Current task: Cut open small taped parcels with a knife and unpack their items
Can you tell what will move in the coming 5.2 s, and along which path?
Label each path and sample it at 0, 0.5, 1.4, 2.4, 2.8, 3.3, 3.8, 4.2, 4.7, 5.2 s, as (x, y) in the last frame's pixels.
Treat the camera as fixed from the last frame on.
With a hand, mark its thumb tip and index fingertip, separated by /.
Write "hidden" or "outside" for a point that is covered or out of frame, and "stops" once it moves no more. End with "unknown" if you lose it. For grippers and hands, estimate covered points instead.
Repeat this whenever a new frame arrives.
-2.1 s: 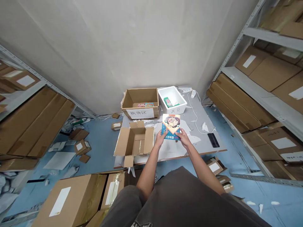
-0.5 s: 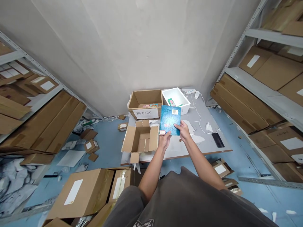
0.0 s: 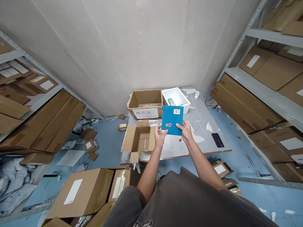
blue illustrated product box: (172, 120) (166, 118) (172, 118) (138, 99) (139, 103) hidden hidden hidden hidden hidden
translucent white wrapping sheet: hidden hidden hidden hidden hidden hidden (171, 142) (171, 142) (172, 139) (142, 135)
left hand: (168, 129)/(162, 122) (169, 127)/(166, 121) (173, 131)/(167, 120) (138, 105)/(135, 97) (138, 107)/(136, 100) (161, 129)/(159, 120) (171, 148)/(170, 140) (166, 148)/(162, 143) (171, 146)/(173, 144) (142, 148)/(144, 141)
right hand: (176, 124)/(179, 120) (174, 124)/(176, 118) (175, 117)/(178, 109) (140, 98)/(141, 92) (144, 101)/(144, 96) (170, 122)/(170, 115) (178, 140)/(177, 134) (178, 149)/(178, 143) (175, 145)/(172, 142) (147, 139)/(145, 137)

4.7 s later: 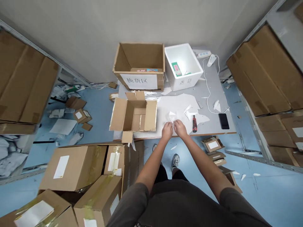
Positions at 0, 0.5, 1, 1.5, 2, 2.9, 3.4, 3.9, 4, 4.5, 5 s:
open cardboard box with flaps: (134, 116) (134, 116) (134, 116) (134, 116) (134, 116) (144, 108) (217, 113) (276, 170) (273, 176) (232, 186) (232, 186)
translucent white wrapping sheet: (172, 119) (134, 113) (131, 124) (137, 125) (140, 121) outside outside outside outside hidden hidden
left hand: (170, 127)/(173, 124) (134, 130)/(136, 121) (123, 132)/(124, 126) (129, 125)/(131, 124) (137, 122)/(136, 116) (136, 130)/(138, 129) (207, 138)/(208, 137) (276, 184)/(281, 184) (278, 188)/(289, 189) (246, 146)/(251, 134) (136, 173)/(125, 163)
right hand: (175, 126)/(171, 122) (140, 119)/(138, 115) (142, 129)/(143, 123) (143, 127)/(143, 123) (143, 130)/(144, 122) (157, 129)/(155, 126) (228, 149)/(226, 145) (288, 207)/(288, 201) (283, 208)/(291, 202) (278, 158)/(291, 150) (166, 146)/(163, 133)

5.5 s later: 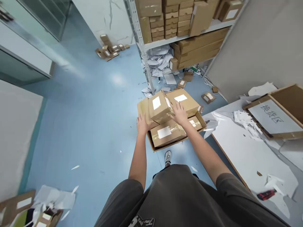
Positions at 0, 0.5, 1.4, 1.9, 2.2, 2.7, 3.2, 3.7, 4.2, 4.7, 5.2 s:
small taped parcel with white label: (160, 107) (161, 106) (252, 133) (239, 147) (239, 148) (244, 147) (251, 142) (252, 142) (241, 147) (243, 145) (249, 145)
left hand: (152, 122)/(145, 112) (160, 118)/(154, 109) (249, 145)/(258, 135) (230, 147)/(239, 144) (231, 147)/(240, 142) (256, 143)/(261, 135) (267, 136)/(265, 129) (254, 141)/(263, 135) (257, 141)/(259, 133) (237, 148)/(245, 141) (249, 145)/(254, 140)
right hand: (171, 115)/(171, 104) (166, 114)/(165, 105) (266, 155)/(276, 150) (241, 162)/(249, 158) (241, 160)/(249, 157) (271, 158)/(276, 156) (271, 152)/(278, 151) (269, 155)/(275, 152) (272, 153)/(278, 151) (248, 158)/(256, 155) (259, 157)/(265, 155)

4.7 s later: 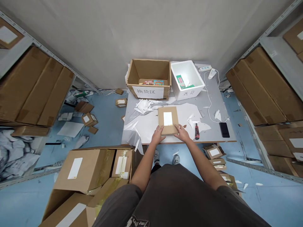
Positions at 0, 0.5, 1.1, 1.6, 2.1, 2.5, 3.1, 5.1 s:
small taped parcel with white label: (168, 120) (169, 119) (168, 118) (169, 116) (166, 124) (166, 117) (165, 119) (164, 125)
left hand: (165, 136)/(162, 125) (164, 130)/(162, 123) (161, 117)/(157, 110) (163, 127)/(161, 118) (161, 118)/(156, 111) (162, 130)/(159, 122) (165, 135)/(158, 128) (160, 140)/(154, 129)
right hand: (175, 133)/(175, 125) (175, 129)/(175, 123) (177, 115)/(178, 109) (176, 125)/(176, 119) (174, 115)/(174, 109) (174, 127)/(174, 119) (173, 133)/(173, 126) (172, 139)/(171, 130)

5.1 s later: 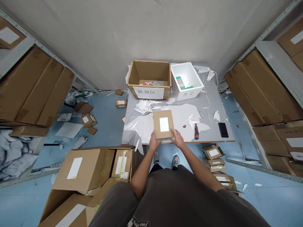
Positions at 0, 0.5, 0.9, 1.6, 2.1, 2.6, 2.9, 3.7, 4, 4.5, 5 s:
small taped parcel with white label: (164, 124) (164, 122) (165, 123) (162, 123) (165, 122) (162, 124) (162, 122) (161, 122) (160, 122) (159, 121) (158, 124)
right hand: (172, 139)/(171, 130) (171, 137)/(169, 130) (165, 139)/(159, 133) (168, 137)/(166, 130) (165, 140)/(160, 134) (170, 137)/(170, 129) (170, 136)/(169, 129) (168, 138)/(167, 129) (168, 138)/(166, 129) (199, 134)/(202, 128) (195, 134)/(197, 133)

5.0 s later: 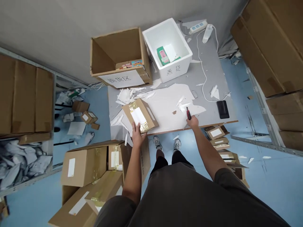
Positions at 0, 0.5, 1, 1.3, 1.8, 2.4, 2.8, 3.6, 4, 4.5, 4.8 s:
small taped parcel with white label: (140, 117) (140, 117) (141, 118) (141, 118) (142, 118) (142, 118) (141, 118) (142, 117) (144, 117) (143, 124) (143, 125)
red and black utility knife: (188, 114) (167, 106) (137, 108) (134, 108) (134, 110) (136, 113) (145, 125) (148, 132) (153, 132) (163, 131) (167, 129)
left hand: (146, 132)/(140, 123) (140, 127)/(139, 121) (137, 123)/(132, 109) (138, 123)/(132, 110) (140, 123)/(133, 111) (140, 123)/(133, 111) (139, 123)/(132, 111) (138, 122)/(133, 111) (145, 132)/(150, 122) (151, 135)/(152, 123) (151, 134)/(152, 124)
right hand: (188, 120)/(191, 118) (165, 111)/(171, 108) (139, 112)/(139, 104) (136, 113)/(135, 106) (138, 113)/(136, 107) (138, 117)/(139, 112) (144, 127)/(145, 122) (152, 140)/(152, 132) (157, 138)/(155, 131) (167, 136)/(162, 129) (171, 133)/(167, 126)

